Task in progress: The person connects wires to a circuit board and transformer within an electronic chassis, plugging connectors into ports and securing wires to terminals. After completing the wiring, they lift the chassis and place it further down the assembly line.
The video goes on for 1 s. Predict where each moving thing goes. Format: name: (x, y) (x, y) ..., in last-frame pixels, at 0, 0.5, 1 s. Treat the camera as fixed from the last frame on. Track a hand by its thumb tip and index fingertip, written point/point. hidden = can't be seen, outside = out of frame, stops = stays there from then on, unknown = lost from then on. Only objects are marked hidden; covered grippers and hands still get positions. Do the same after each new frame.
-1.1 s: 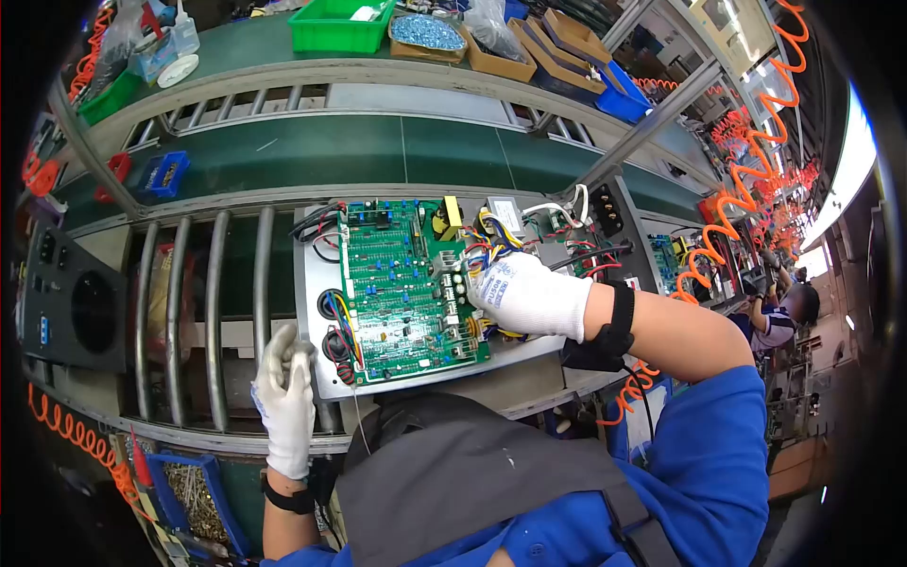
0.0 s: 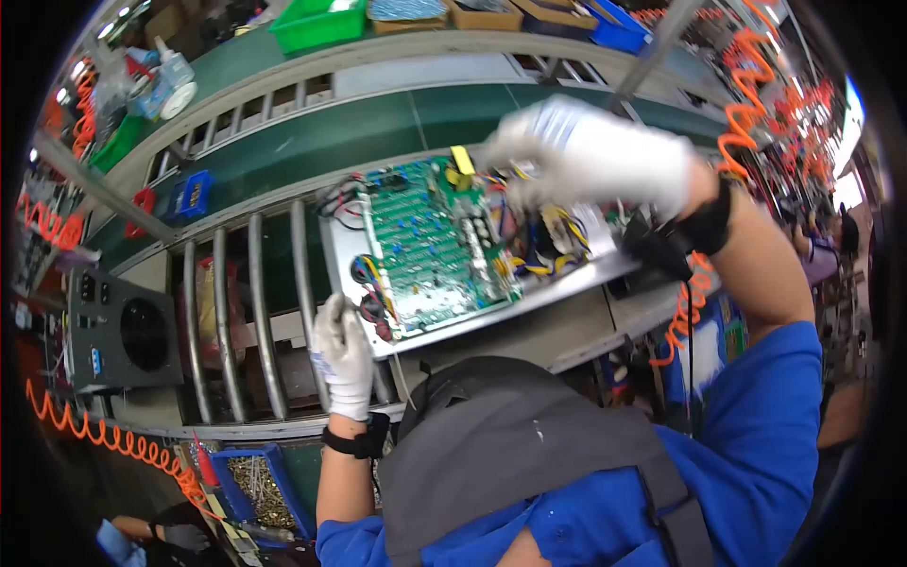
open metal chassis with circuit board and transformer: (479, 248) (496, 232) (516, 231)
left hand: (345, 313)/(338, 296) (376, 357)/(355, 337) (337, 364)/(330, 351)
right hand: (517, 193)/(504, 165) (691, 227)/(688, 206) (673, 235)/(676, 210)

